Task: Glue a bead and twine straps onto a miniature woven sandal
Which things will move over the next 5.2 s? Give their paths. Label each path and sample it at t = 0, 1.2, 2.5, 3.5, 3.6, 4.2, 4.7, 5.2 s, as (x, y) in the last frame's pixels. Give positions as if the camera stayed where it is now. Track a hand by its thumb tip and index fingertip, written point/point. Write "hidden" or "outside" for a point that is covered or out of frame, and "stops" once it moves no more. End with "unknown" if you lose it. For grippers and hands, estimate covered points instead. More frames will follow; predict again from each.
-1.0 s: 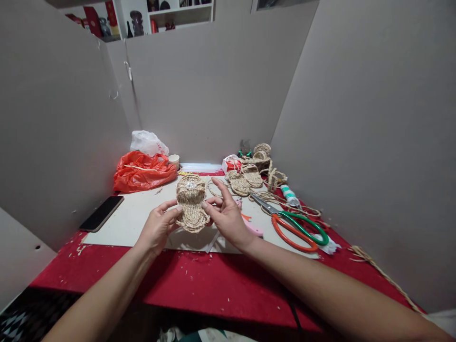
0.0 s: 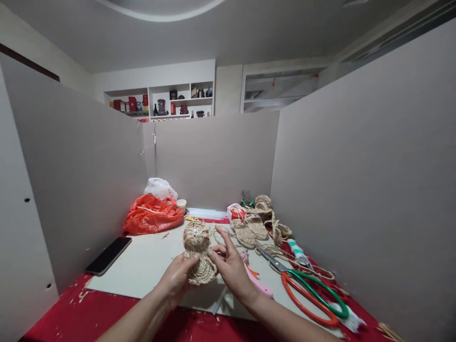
miniature woven sandal with bead: (199, 253) (187, 241) (194, 242) (201, 247) (202, 247) (197, 242) stops
left hand: (204, 255)/(206, 254) (187, 242)/(191, 244) (197, 248)/(197, 246) (204, 255)/(205, 252) (205, 256)/(206, 253) (201, 250)/(200, 246) stops
right hand: (209, 249)/(216, 227) (210, 244)/(214, 252) (206, 252)/(208, 255) (212, 256)/(214, 258) (211, 256)/(215, 259) (212, 251)/(213, 253) (211, 251)/(214, 246) (210, 255)/(210, 247)

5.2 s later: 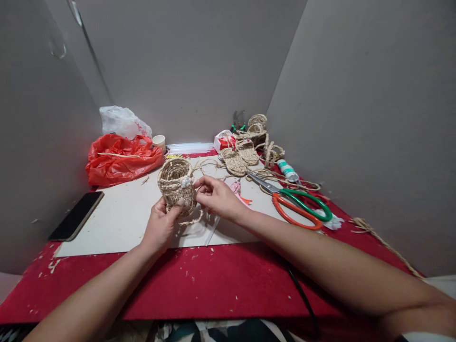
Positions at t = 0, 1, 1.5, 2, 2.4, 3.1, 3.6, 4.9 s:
miniature woven sandal with bead: (178, 188) (180, 207) (173, 200) (167, 200) (163, 200) (171, 199) (175, 206) (165, 198)
left hand: (184, 200)/(184, 193) (193, 214)/(191, 198) (186, 206)/(185, 195) (183, 203)/(181, 193) (180, 201)/(177, 192) (184, 203)/(180, 193) (186, 214)/(185, 197) (180, 201)/(178, 192)
right hand: (196, 198)/(195, 189) (189, 211)/(189, 198) (188, 207)/(183, 198) (196, 207)/(192, 204) (195, 217)/(180, 205) (189, 210)/(191, 209) (189, 216)/(190, 208) (188, 215)/(185, 194)

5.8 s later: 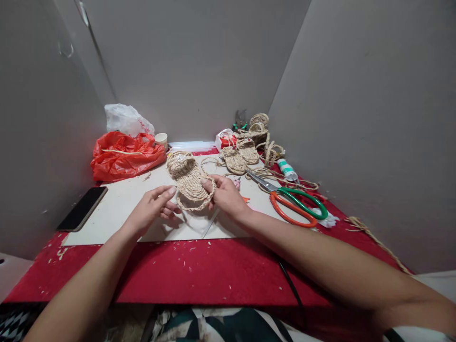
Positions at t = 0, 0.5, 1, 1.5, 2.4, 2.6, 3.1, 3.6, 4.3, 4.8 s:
left hand: (176, 190)/(179, 192) (195, 218)/(194, 207) (177, 197)/(179, 193) (178, 198)/(182, 192) (184, 196)/(177, 193) (181, 196)/(177, 196) (185, 202)/(184, 199) (181, 199)/(183, 194) (179, 193)/(173, 193) (181, 194)/(179, 197)

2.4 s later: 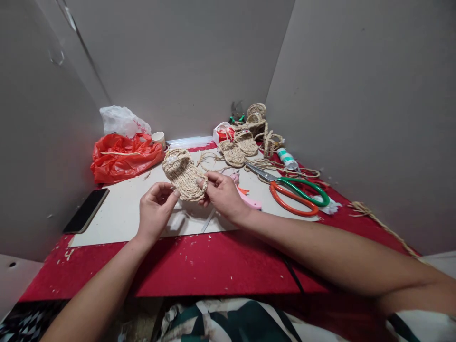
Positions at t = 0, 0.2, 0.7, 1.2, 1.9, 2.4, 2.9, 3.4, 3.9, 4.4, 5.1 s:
miniature woven sandal with bead: (185, 175) (185, 176) (187, 180) (188, 179) (185, 174) (185, 171) (190, 170) (189, 174) (188, 169) (158, 173) (172, 180)
left hand: (180, 192)/(173, 190) (178, 192)/(174, 193) (182, 198)/(181, 195) (178, 196)/(179, 190) (175, 190)/(170, 190) (176, 190)/(176, 194) (176, 187)/(174, 185) (178, 193)/(178, 189) (178, 181)/(182, 183) (169, 179)/(170, 176) (181, 190)/(183, 186)
right hand: (191, 180)/(200, 187) (193, 178)/(201, 186) (193, 178)/(202, 185) (195, 178)/(200, 184) (198, 179)/(202, 184) (198, 178)/(202, 184) (197, 175)/(203, 181) (195, 178)/(198, 184) (198, 177)/(203, 182) (187, 198)/(182, 190) (194, 196)/(197, 204)

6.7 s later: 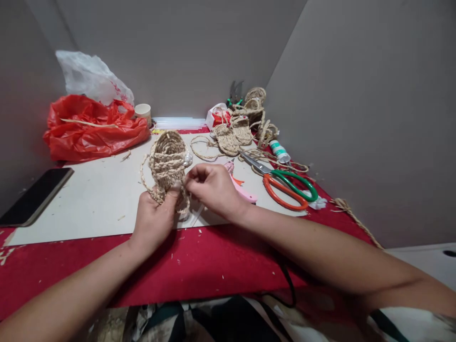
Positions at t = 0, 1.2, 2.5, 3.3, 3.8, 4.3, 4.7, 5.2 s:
miniature woven sandal with bead: (169, 173) (170, 181) (161, 168) (170, 175) (189, 155) (185, 160) (182, 166) (179, 168)
left hand: (183, 186)/(182, 197) (180, 189)/(183, 186) (175, 179)/(173, 178) (172, 175)/(177, 180) (155, 172)/(151, 191) (167, 189)/(165, 172) (164, 189)/(170, 173) (167, 184)/(157, 181)
right hand: (187, 183)/(187, 189) (195, 189)/(181, 192) (181, 183)/(183, 171) (170, 176)/(183, 195) (189, 153)/(199, 172) (190, 157)/(199, 179) (186, 161)/(199, 184) (184, 166)/(196, 187)

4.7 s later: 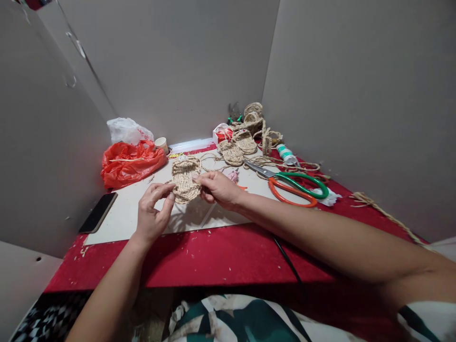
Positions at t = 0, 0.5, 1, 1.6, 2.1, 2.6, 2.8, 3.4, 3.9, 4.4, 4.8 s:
miniature woven sandal with bead: (186, 181) (185, 182) (184, 185) (180, 184) (179, 175) (175, 170) (171, 169) (168, 168) (170, 173) (172, 178) (178, 182)
left hand: (175, 197)/(178, 187) (177, 194)/(171, 193) (173, 190)/(173, 192) (166, 184)/(181, 179) (161, 177)/(176, 166) (161, 169)/(178, 163) (159, 168)/(174, 161) (162, 176)/(168, 169) (166, 176)/(174, 173) (163, 176)/(182, 176) (169, 178)/(186, 179)
right hand: (188, 177)/(201, 192) (187, 181)/(199, 195) (186, 183)/(201, 195) (184, 181)/(196, 196) (188, 178)/(199, 186) (196, 170)/(198, 164) (186, 189)/(183, 179) (172, 189)/(174, 194) (178, 180)/(175, 182) (206, 182)/(211, 189) (202, 205)/(206, 214)

